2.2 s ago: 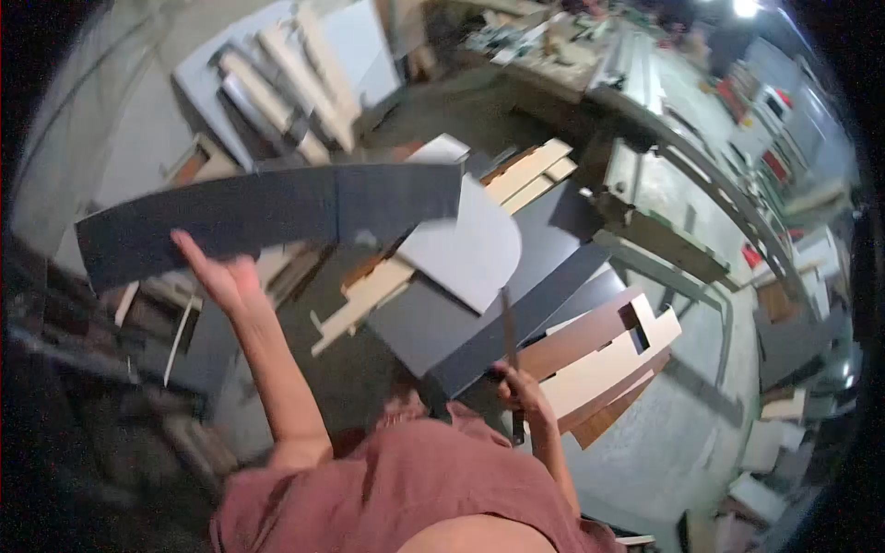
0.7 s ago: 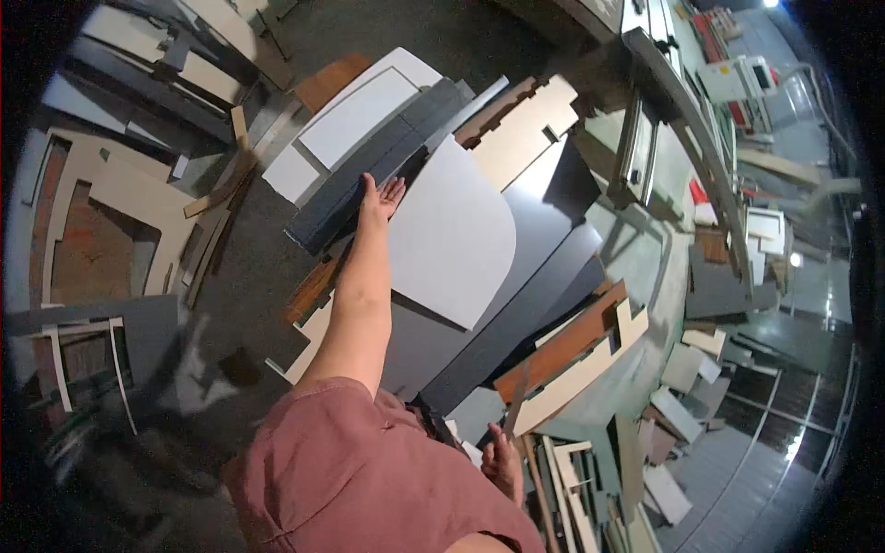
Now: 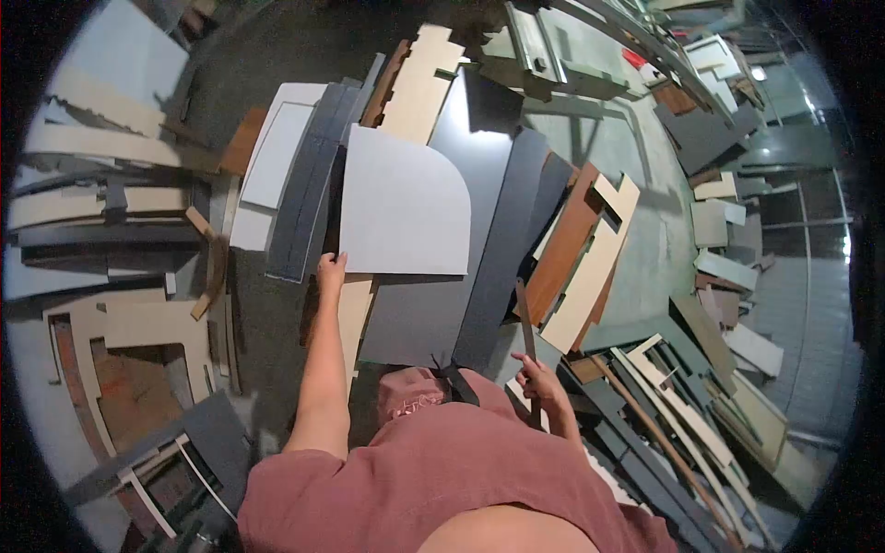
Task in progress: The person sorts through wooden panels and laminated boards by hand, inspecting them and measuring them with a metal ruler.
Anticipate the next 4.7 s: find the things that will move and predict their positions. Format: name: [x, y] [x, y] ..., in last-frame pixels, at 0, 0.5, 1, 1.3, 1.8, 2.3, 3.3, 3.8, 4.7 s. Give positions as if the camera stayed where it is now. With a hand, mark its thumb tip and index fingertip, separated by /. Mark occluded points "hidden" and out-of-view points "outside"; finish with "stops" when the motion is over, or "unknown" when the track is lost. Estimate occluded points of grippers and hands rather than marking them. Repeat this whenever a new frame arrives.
long dark grey board: [501, 249] [501, 249] [500, 247] [501, 248] [509, 261] [523, 263] [534, 264] [540, 291] [521, 344]
metal ruler: [528, 346] [576, 350] [608, 344] [609, 341] [613, 344] [616, 344] [573, 257] [589, 285] [575, 300]
left hand: [343, 252]/[336, 258] [454, 360]/[451, 368] [468, 358]/[454, 371] [478, 354]/[477, 351] [491, 367]/[492, 363] [512, 364]/[513, 359] [576, 364]/[579, 362] [584, 406]/[572, 399] [649, 475]/[626, 463]
right hand: [526, 357]/[515, 359] [570, 365]/[560, 365] [606, 360]/[597, 361] [608, 361]/[600, 360] [613, 359]/[603, 357] [615, 358]/[607, 357] [567, 269]/[557, 272] [581, 300]/[567, 306] [578, 344]/[580, 313]

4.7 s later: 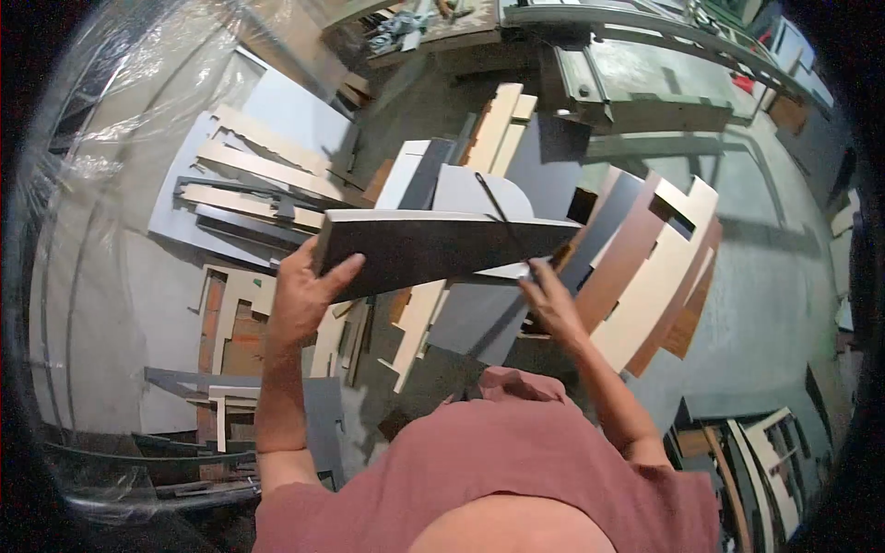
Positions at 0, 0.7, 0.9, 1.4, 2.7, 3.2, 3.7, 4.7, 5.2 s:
long dark grey board: [436, 249] [469, 242] [478, 237] [462, 169] [472, 164] [516, 155] [466, 124] [383, 180] [368, 203]
metal ruler: [509, 232] [582, 237] [586, 224] [597, 188] [574, 59] [641, 201] [656, 227] [422, 183] [512, 245]
left hand: [360, 256]/[350, 237] [367, 254]/[353, 233] [368, 253]/[355, 232] [385, 111]/[379, 96] [436, 128]/[349, 75] [478, 116]/[507, 58] [353, 44]/[349, 6] [241, 142]/[233, 122] [203, 202]/[203, 195]
right hand: [524, 282]/[530, 253] [592, 270]/[584, 245] [601, 254]/[599, 244] [601, 206]/[601, 191] [620, 94]/[600, 66] [649, 226]/[641, 207] [666, 259]/[661, 242] [441, 226]/[431, 200] [515, 249]/[514, 243]

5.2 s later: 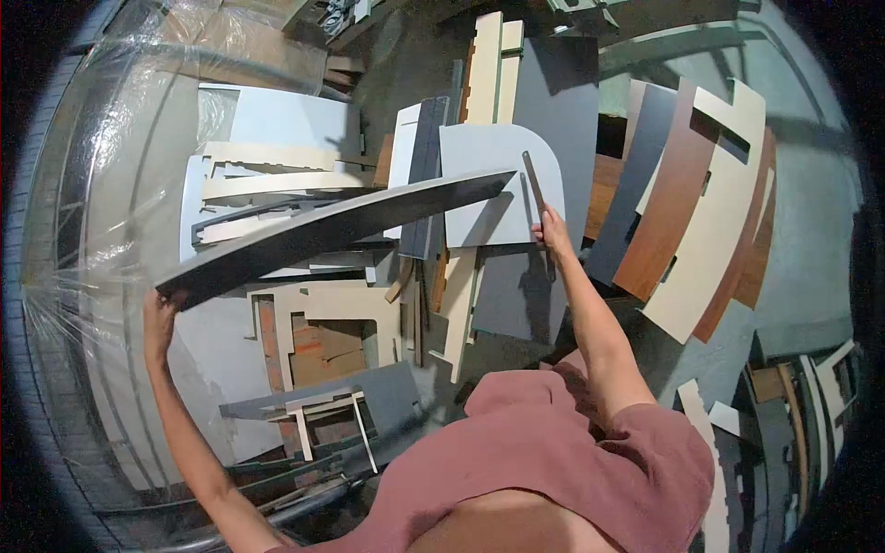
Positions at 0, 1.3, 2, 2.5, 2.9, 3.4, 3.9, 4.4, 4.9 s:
long dark grey board: [339, 228] [306, 317] [389, 228] [395, 201] [423, 179] stops
metal ruler: [538, 207] [422, 278] [425, 180] [492, 252] [593, 353] [692, 364] [756, 135] [751, 134] [576, 170]
cream notched panel with green edges: [712, 221] [712, 221] [712, 221] [712, 221] [712, 221] [712, 221] [719, 211] [714, 228] [478, 275]
left hand: [179, 295]/[178, 286] [270, 412]/[274, 412] [363, 316]/[378, 321] [390, 280]/[406, 284] [407, 308]/[412, 311] [601, 317]/[607, 323] [667, 308]/[663, 316] [660, 314]/[657, 320] [355, 377]/[356, 366]
right hand: [543, 212]/[540, 203] [411, 291]/[421, 307] [419, 190]/[423, 197] [480, 272]/[496, 273] [577, 375]/[589, 375] [677, 384]/[680, 383] [752, 150]/[762, 156] [749, 158]/[762, 161] [569, 174]/[573, 189]

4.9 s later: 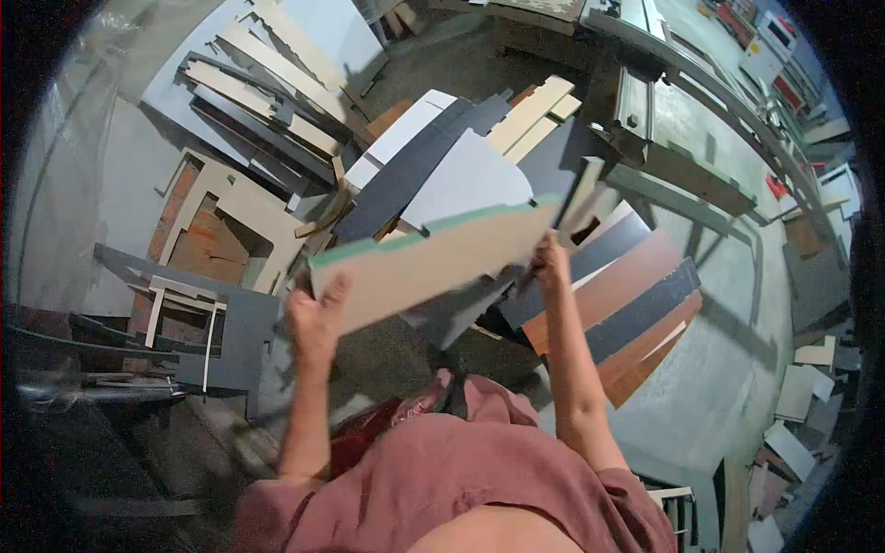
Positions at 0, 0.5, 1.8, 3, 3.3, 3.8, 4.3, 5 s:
metal ruler: [553, 232] [500, 226] [365, 214] [461, 211] [462, 216] [480, 207] [491, 226] [472, 241]
cream notched panel with green edges: [449, 259] [319, 213] [348, 192] [379, 201] [384, 200] [386, 193] [385, 193] [389, 182]
left hand: [348, 279]/[339, 270] [250, 196]/[253, 192] [293, 177]/[290, 168] [309, 170]/[303, 158] [309, 170]/[303, 158] [306, 167]/[297, 151] [305, 160]/[292, 147] [320, 120]/[309, 119]
right hand: [548, 232]/[541, 243] [488, 247]/[482, 241] [408, 307]/[396, 228] [483, 264]/[480, 227] [478, 264]/[478, 228] [504, 260]/[497, 223] [504, 256]/[503, 229] [498, 277]/[485, 247]

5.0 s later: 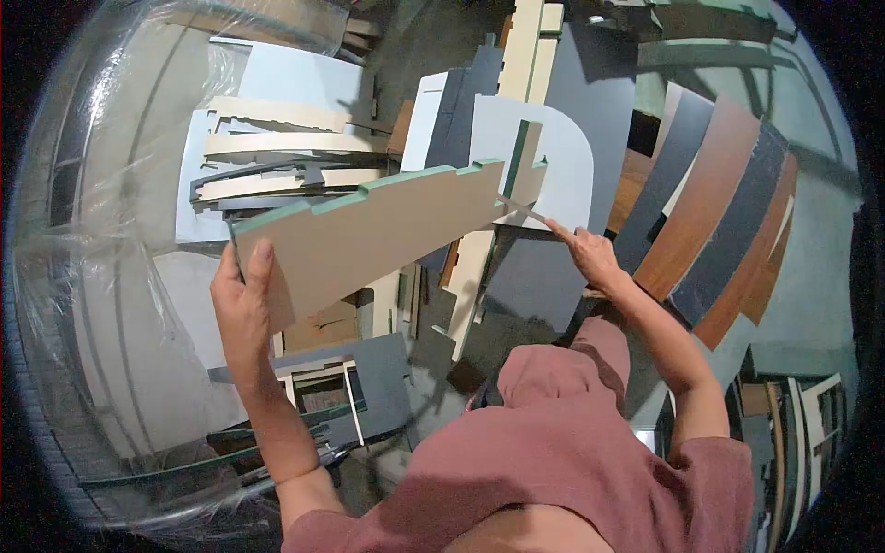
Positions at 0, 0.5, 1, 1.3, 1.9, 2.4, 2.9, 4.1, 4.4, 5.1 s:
metal ruler: [536, 217] [613, 107] [588, 159] [568, 179] [571, 156] [480, 153] [501, 196] [566, 214] [592, 231] [617, 277]
cream notched panel with green edges: [387, 232] [388, 198] [385, 205] [384, 206] [389, 198] [441, 133] [439, 128] [394, 160] [371, 214] [415, 153]
left hand: [260, 238]/[263, 231] [258, 162]/[258, 162] [254, 174]/[257, 172] [250, 180]/[253, 178] [245, 204]/[219, 176] [279, 214]/[224, 133] [309, 206]/[254, 136] [313, 116]/[289, 109] [257, 237]/[256, 231] [356, 224]/[366, 217]
right hand: [583, 242]/[552, 217] [625, 132]/[612, 103] [601, 168]/[589, 158] [581, 190]/[569, 172] [581, 193]/[587, 165] [456, 218]/[460, 191] [464, 176]/[461, 136] [573, 233]/[570, 224] [587, 247]/[578, 253] [605, 297]/[607, 298]

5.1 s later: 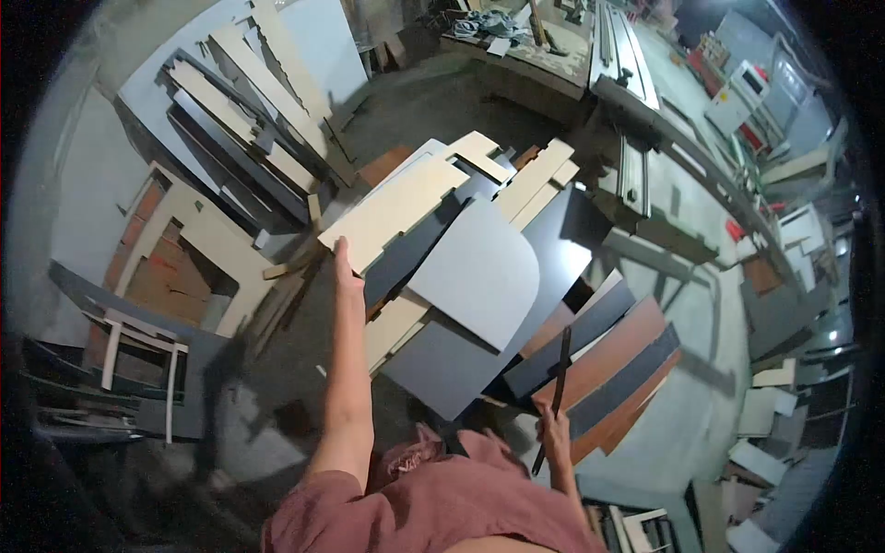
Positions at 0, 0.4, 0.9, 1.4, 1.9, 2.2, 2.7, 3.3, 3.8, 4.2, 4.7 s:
metal ruler: [557, 394] [579, 423] [574, 424] [574, 436] [571, 454] [566, 461] [597, 373] [580, 348] [569, 333] [607, 298] [631, 313]
cream notched panel with green edges: [404, 203] [421, 224] [419, 227] [423, 214] stops
white panel with rounded corner: [478, 272] [478, 272] [478, 272] [480, 275] [506, 286] [500, 309] [492, 321] [515, 315] [504, 302] [508, 302] [515, 312]
left hand: [340, 235]/[345, 233] [358, 258]/[363, 263] [372, 280]/[361, 292] [451, 298]/[441, 314] [502, 326]/[493, 333] [485, 323]/[475, 335] [497, 333]/[484, 323] [504, 329]/[493, 322] [506, 297]/[487, 292] [483, 321]/[468, 301] [494, 350]/[476, 328]
right hand: [547, 406]/[539, 406] [565, 441]/[557, 441] [562, 438]/[554, 439] [560, 453]/[553, 453] [558, 468]/[552, 467] [554, 475]/[546, 473] [597, 405]/[603, 382] [565, 328]/[562, 311] [575, 335]/[572, 324] [611, 294]/[603, 278] [632, 304]/[623, 284]

